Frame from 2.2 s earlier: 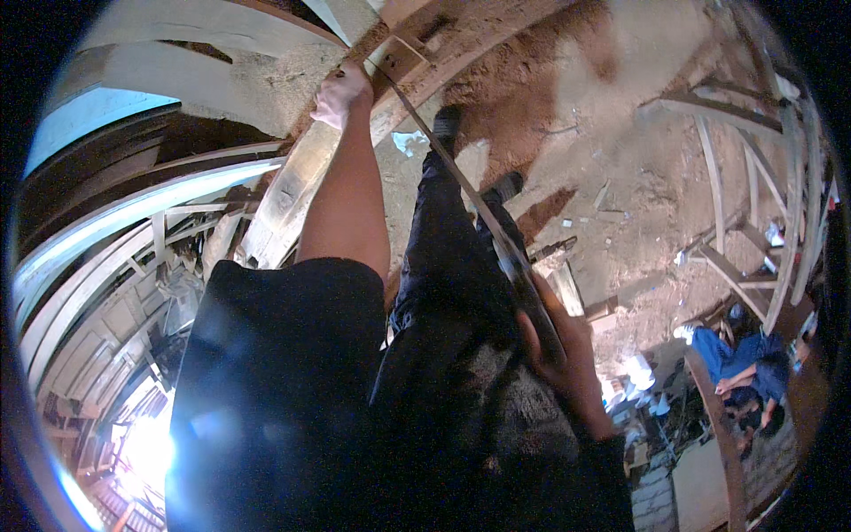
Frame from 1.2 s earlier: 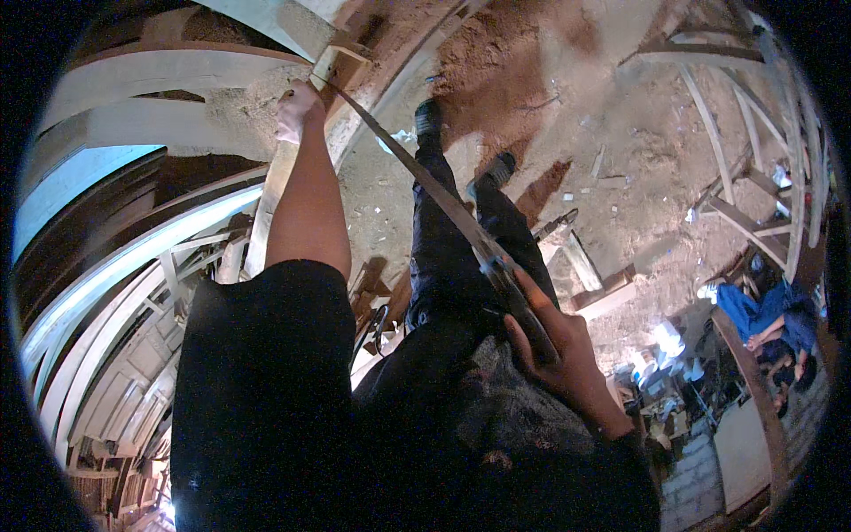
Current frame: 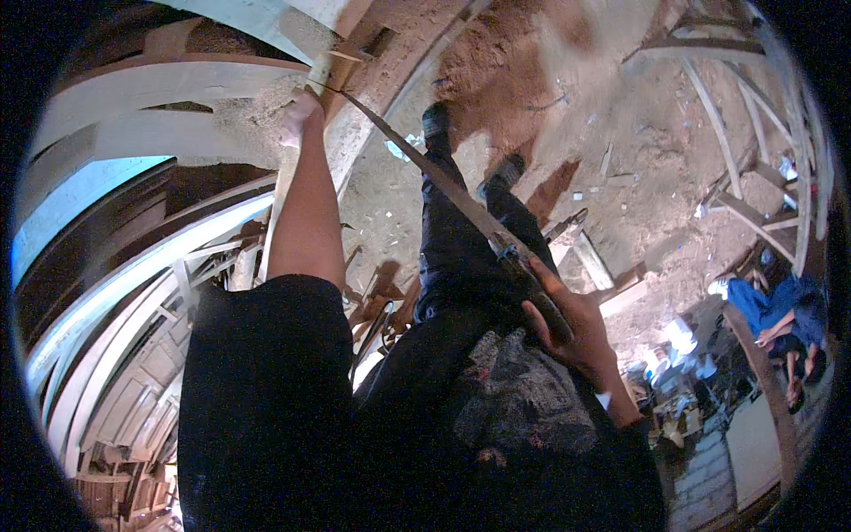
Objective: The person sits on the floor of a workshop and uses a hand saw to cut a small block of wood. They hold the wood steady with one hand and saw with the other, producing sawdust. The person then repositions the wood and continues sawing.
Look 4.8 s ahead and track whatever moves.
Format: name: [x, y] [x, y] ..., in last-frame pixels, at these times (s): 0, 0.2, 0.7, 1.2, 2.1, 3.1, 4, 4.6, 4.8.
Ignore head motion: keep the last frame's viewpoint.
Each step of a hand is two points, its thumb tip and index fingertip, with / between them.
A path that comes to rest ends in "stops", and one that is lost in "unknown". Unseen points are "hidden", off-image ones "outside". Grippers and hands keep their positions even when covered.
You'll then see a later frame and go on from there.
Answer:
hand saw: [463, 201] [461, 192] [480, 172] [438, 165] [427, 166] [428, 156] [444, 215] [447, 172] [453, 169]
squared length of pale timber: [289, 154] [287, 172] [292, 175] [298, 180] [296, 185] [288, 177] [284, 183] [279, 177] [288, 176]
left hand: [296, 91]/[294, 109] [296, 99]/[292, 112] [295, 92]/[294, 113] [302, 93]/[305, 110] [307, 92]/[309, 109] [297, 98]/[297, 114] [266, 115]/[281, 112] [319, 139]/[278, 114] [334, 134]/[301, 100]
right hand: [529, 304]/[536, 254] [538, 290]/[540, 245] [566, 292]/[570, 253] [529, 266]/[530, 228] [521, 260]/[520, 222] [506, 226]/[500, 187] [502, 269]/[489, 226] [510, 244]/[508, 201] [528, 244]/[525, 203]

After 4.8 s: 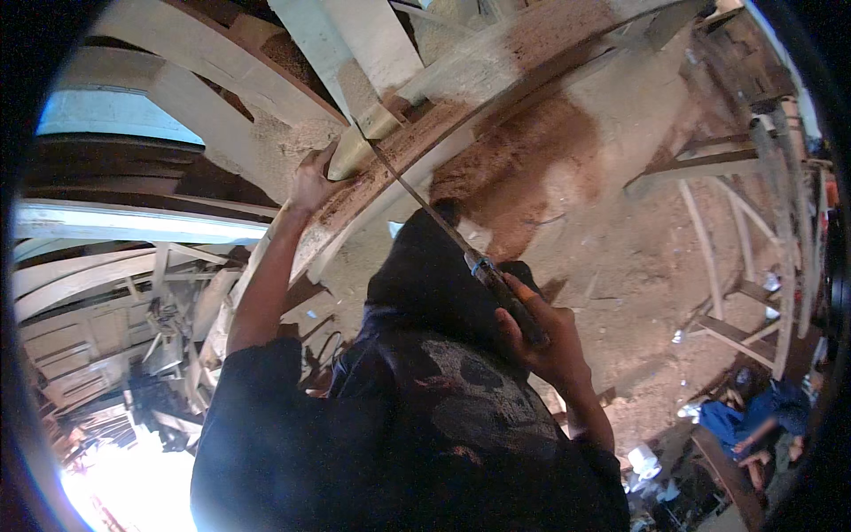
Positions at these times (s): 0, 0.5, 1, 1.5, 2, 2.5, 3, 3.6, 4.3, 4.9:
hand saw: [449, 231] [440, 253] [426, 248] [427, 259] [409, 234] [414, 234] [425, 251] [432, 264] [441, 271] [445, 283]
squared length of pale timber: [300, 202] [311, 204] [307, 203] [301, 190] [303, 192] [303, 188] [298, 189] [299, 186] [305, 177] [304, 176]
left hand: [354, 182]/[339, 140] [377, 175]/[351, 140] [385, 163]/[355, 131] [381, 154]/[359, 124] [380, 152]/[366, 123] [380, 153]/[371, 122] [375, 159]/[371, 128] [375, 161]/[373, 131] [375, 155]/[374, 126] [373, 159]/[364, 125]
right hand: [502, 320]/[508, 279] [476, 315]/[488, 284] [460, 323]/[473, 288] [461, 341]/[476, 305] [443, 315]/[455, 280] [449, 312]/[462, 278] [460, 332]/[472, 295] [464, 344]/[477, 303] [471, 368]/[488, 331] [474, 376]/[493, 330]

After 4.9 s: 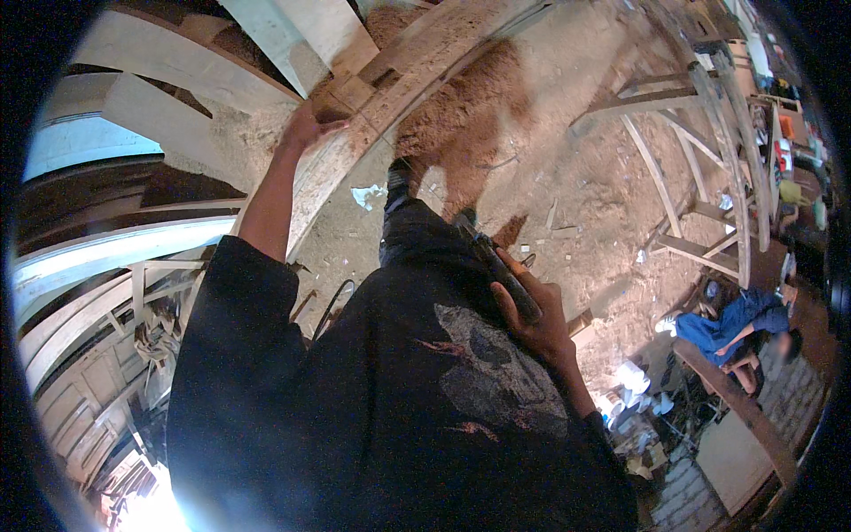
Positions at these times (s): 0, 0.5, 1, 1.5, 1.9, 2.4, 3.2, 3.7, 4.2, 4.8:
hand saw: [452, 217] [439, 203] [424, 194] [406, 169] [422, 193] [405, 167] [417, 172] [428, 203] [420, 186] [424, 209]
squared length of pale timber: [278, 154] [270, 164] [271, 171] [276, 166] [273, 158] [278, 146] [273, 158] stops
right hand: [492, 287]/[498, 247] [484, 274]/[488, 237] [465, 259]/[467, 219] [453, 235]/[455, 201] [455, 251]/[458, 214] [446, 246]/[450, 211] [455, 233]/[456, 201] [458, 259]/[462, 223] [458, 255]/[462, 219] [463, 263]/[467, 232]

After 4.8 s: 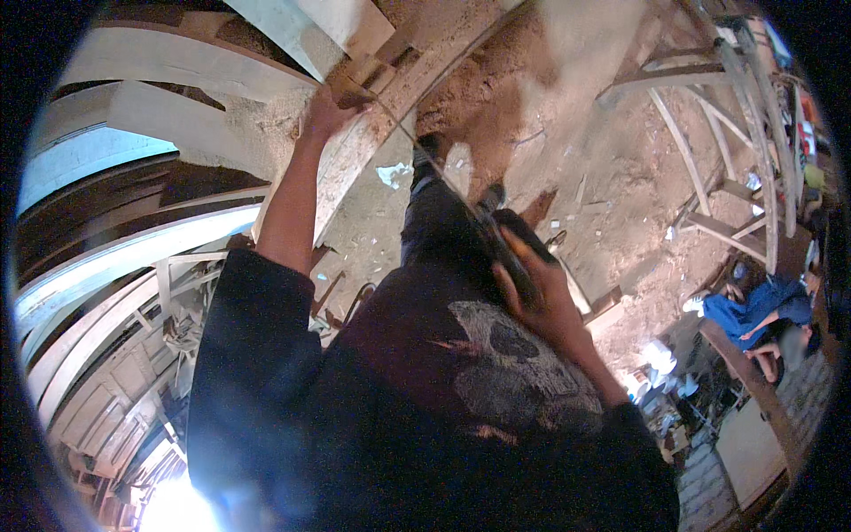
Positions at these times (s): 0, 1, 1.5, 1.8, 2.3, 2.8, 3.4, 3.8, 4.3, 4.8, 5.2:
hand saw: [456, 194] [453, 168] [468, 211] [514, 229] [502, 210] [512, 208] [499, 204] [504, 199] [504, 182] [479, 165] [473, 179]
squared length of pale timber: [293, 148] [300, 142] [296, 140] [292, 135] [306, 146] [308, 166] [307, 163] [305, 167] [306, 169] [303, 166] [301, 165]
left hand: [364, 113]/[342, 86] [366, 110]/[347, 82] [360, 109]/[339, 87] [361, 108]/[347, 83] [370, 112]/[339, 82] [372, 107]/[330, 90] [378, 103]/[329, 94] [375, 104]/[325, 94] [380, 103]/[328, 88] [372, 112]/[326, 93] [382, 109]/[338, 84]
right hand: [499, 251]/[501, 218] [501, 242]/[502, 206] [514, 272]/[514, 236] [560, 290]/[564, 256] [536, 281]/[543, 241] [552, 277]/[556, 240] [539, 264]/[541, 227] [542, 256]/[543, 220] [542, 241]/[540, 204] [525, 239]/[523, 197] [520, 229]/[521, 191]

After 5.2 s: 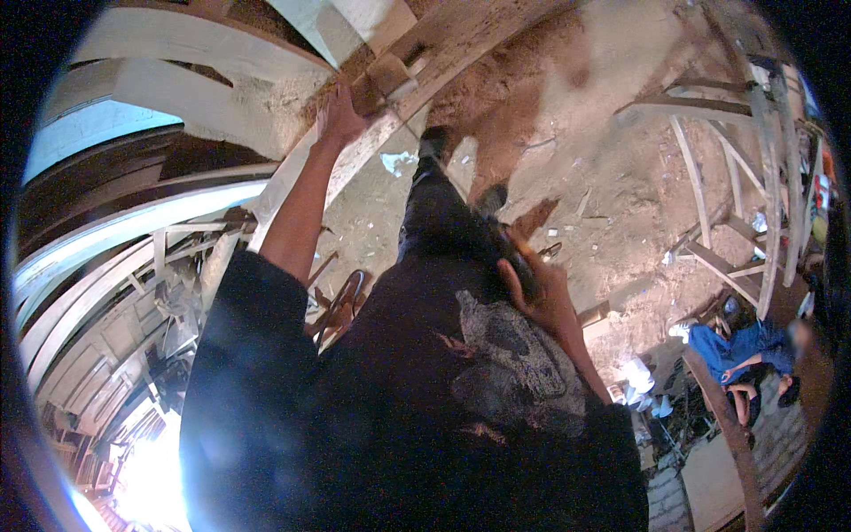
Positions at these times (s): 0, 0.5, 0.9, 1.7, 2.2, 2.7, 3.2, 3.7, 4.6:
hand saw: [465, 202] [477, 196] [467, 200] [484, 228] [479, 240] [466, 212] [465, 200] [475, 233] [472, 219]
squared length of pale timber: [300, 153] [309, 150] [311, 148] [316, 146] [314, 147] [320, 142] stops
left hand: [388, 105]/[348, 73] [389, 108]/[360, 70] [398, 107]/[359, 69] [398, 105]/[364, 74] [395, 112]/[360, 80] [395, 98]/[364, 68] stops
right hand: [505, 259]/[512, 220] [504, 269]/[515, 230] [494, 267]/[507, 230] [507, 295]/[517, 256] [507, 318]/[520, 280] [499, 294]/[511, 258] [493, 296]/[506, 258] [505, 296]/[516, 262] [504, 285]/[515, 250]

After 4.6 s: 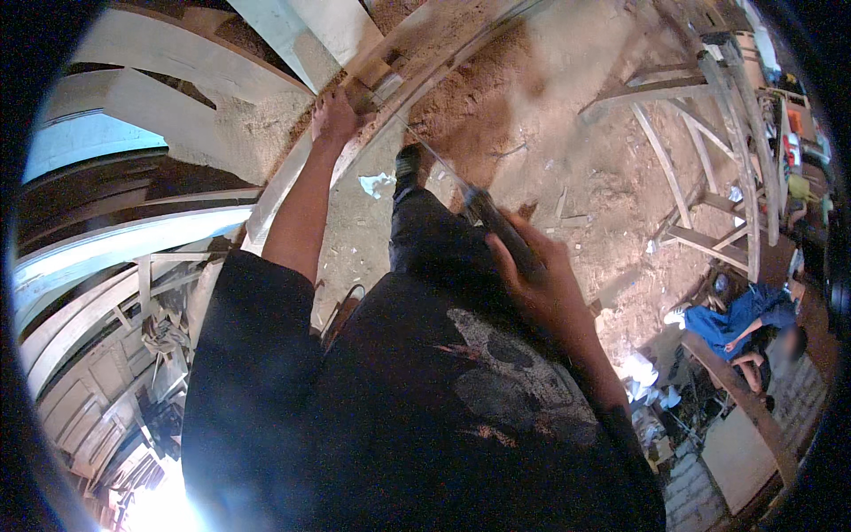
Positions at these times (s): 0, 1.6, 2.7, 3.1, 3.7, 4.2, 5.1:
hand saw: [460, 184] [487, 166] [461, 194] [467, 193] [465, 200] [460, 187] [418, 221]
squared length of pale timber: [298, 153] [287, 191] [276, 176] [283, 169] [293, 173] [293, 171] [256, 237]
left hand: [373, 114]/[342, 90] [364, 110]/[328, 93] [324, 88]/[319, 90] [321, 88]/[313, 93] [346, 111]/[309, 109] [361, 121]/[310, 111] [300, 172]/[260, 173]
right hand: [500, 242]/[504, 210] [530, 211]/[527, 189] [496, 256]/[499, 226] [505, 257]/[507, 229] [501, 264]/[503, 234] [501, 248]/[502, 217] [467, 271]/[463, 242]

